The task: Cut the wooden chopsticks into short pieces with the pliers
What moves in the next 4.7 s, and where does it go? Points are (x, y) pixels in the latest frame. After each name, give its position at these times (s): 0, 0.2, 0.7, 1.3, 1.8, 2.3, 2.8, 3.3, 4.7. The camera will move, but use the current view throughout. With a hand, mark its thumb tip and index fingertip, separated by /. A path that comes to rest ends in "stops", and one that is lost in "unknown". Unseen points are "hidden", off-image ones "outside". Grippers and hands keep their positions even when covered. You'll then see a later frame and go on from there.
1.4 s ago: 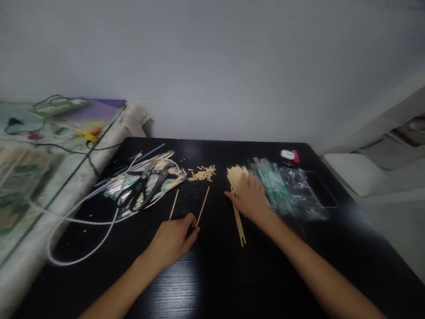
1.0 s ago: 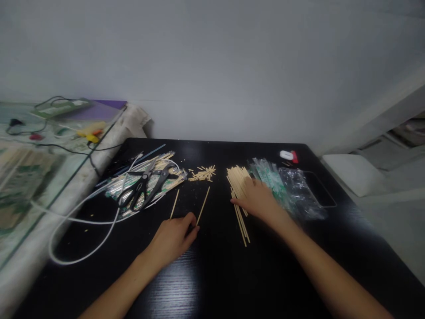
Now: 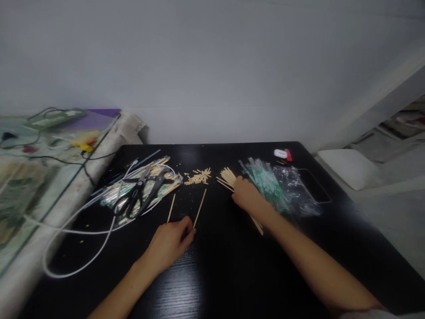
bundle of wooden chopsticks: (239, 192) (239, 193) (240, 190) (247, 196) (241, 207) (231, 216) (178, 199) (207, 216) (206, 221)
single wooden chopstick: (199, 212) (199, 213) (198, 214) (218, 221) (209, 226) (202, 231) (195, 235) (204, 269) (209, 268)
left hand: (193, 229)/(189, 235) (193, 229)/(189, 235) (189, 230)/(191, 231) (214, 215)/(216, 208) (249, 221)/(247, 189) (255, 218)/(258, 218) (188, 168)/(175, 190) (220, 186)/(209, 197) (199, 221)/(196, 200)
right hand: (237, 193)/(238, 184) (239, 193)/(235, 189) (238, 191)/(236, 189) (227, 191)/(235, 201) (221, 208)/(226, 204) (213, 223)/(208, 212) (206, 224)/(204, 218) (225, 261)/(225, 266) (207, 272)/(198, 235)

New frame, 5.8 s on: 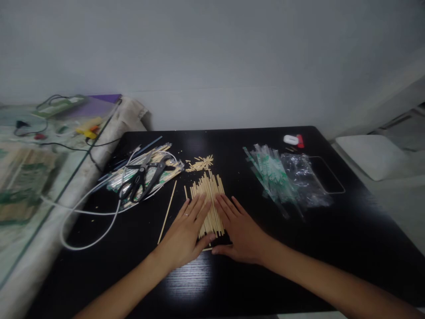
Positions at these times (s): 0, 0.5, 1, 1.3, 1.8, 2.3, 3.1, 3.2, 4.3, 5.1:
single wooden chopstick: (207, 250) (204, 245) (202, 236) (199, 241) (207, 238) (203, 243) (202, 237) stops
single wooden chopstick: (167, 212) (167, 212) (167, 212) (167, 212) (167, 212) (167, 212) (168, 211) (168, 211) (192, 174) (199, 172)
left hand: (213, 234)/(213, 202) (213, 231)/(213, 197) (211, 231)/(212, 199) (210, 234)/(211, 198) (214, 237)/(215, 200) (212, 252)/(213, 203) (172, 202)/(165, 203) (169, 213)/(162, 215) (178, 178)/(179, 179) (188, 177)/(193, 174)
right hand: (210, 254)/(212, 203) (208, 249)/(208, 201) (208, 248)/(208, 201) (211, 263)/(207, 203) (214, 252)/(210, 205) (213, 241)/(209, 203) (210, 241)/(206, 203) (208, 224)/(207, 191) (209, 236)/(206, 207) (219, 242)/(211, 217)

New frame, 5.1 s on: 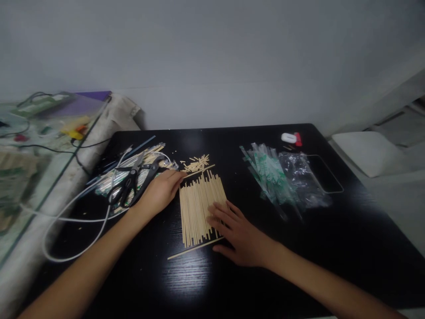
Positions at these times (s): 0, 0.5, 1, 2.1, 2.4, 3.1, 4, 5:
single wooden chopstick: (193, 174) (190, 174) (195, 176) (191, 173) (194, 174) (197, 180) stops
left hand: (182, 179)/(187, 176) (181, 179)/(188, 177) (181, 182)/(192, 176) (179, 179)/(192, 174) (181, 178)/(194, 175) (185, 181)/(198, 179) (197, 181)/(202, 179) (203, 186)/(206, 182)
right hand: (216, 247)/(207, 221) (216, 244)/(206, 221) (216, 242)/(207, 221) (216, 242)/(207, 221) (216, 241)/(207, 221) (215, 240)/(206, 220) (215, 240)/(208, 211) (213, 239)/(209, 209)

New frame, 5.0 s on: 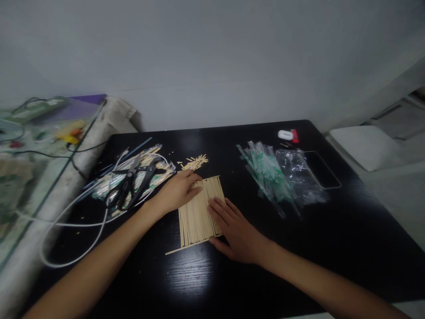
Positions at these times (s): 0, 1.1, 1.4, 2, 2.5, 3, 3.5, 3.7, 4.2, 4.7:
single wooden chopstick: (194, 245) (195, 244) (196, 244) (196, 244) (197, 243) (199, 241) (206, 240) (207, 239) (204, 241) (204, 241)
left hand: (200, 186)/(203, 182) (188, 214)/(192, 192) (189, 210)/(190, 189) (181, 213)/(169, 222) (167, 253)/(166, 245) (167, 253)/(164, 245) (173, 254)/(170, 245) (174, 253)/(170, 245) (182, 210)/(179, 198) (203, 192)/(203, 180)
right hand: (211, 239)/(207, 210) (224, 238)/(213, 214) (224, 234)/(215, 209) (224, 232)/(217, 203) unknown

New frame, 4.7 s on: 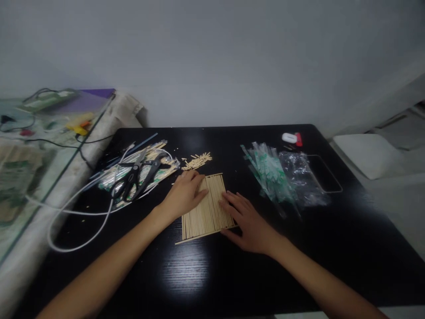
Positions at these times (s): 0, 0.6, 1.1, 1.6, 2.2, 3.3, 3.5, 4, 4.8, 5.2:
left hand: (207, 189)/(207, 177) (207, 189)/(208, 177) (206, 188)/(208, 179) (206, 187)/(207, 179) (205, 187)/(207, 179) (206, 187)/(208, 179) (205, 187)/(208, 179) (206, 187)/(208, 178) (208, 197)/(208, 177) (209, 197)/(209, 177)
right hand: (224, 229)/(218, 202) (221, 233)/(217, 205) (211, 234)/(207, 206) (210, 233)/(209, 206) (217, 234)/(212, 203) (214, 234)/(210, 201) stops

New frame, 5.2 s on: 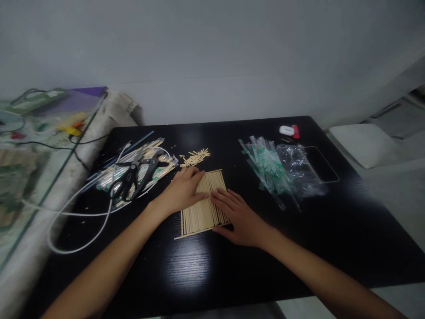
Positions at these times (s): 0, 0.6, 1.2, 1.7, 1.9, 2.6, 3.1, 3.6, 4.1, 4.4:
left hand: (208, 193)/(207, 173) (208, 193)/(206, 172) (189, 211)/(193, 190) (191, 216)/(196, 194) (192, 215)/(197, 194) (174, 215)/(174, 212) (178, 221)/(178, 215) (179, 221)/(181, 208) (180, 219)/(188, 199) (182, 219)/(188, 199)

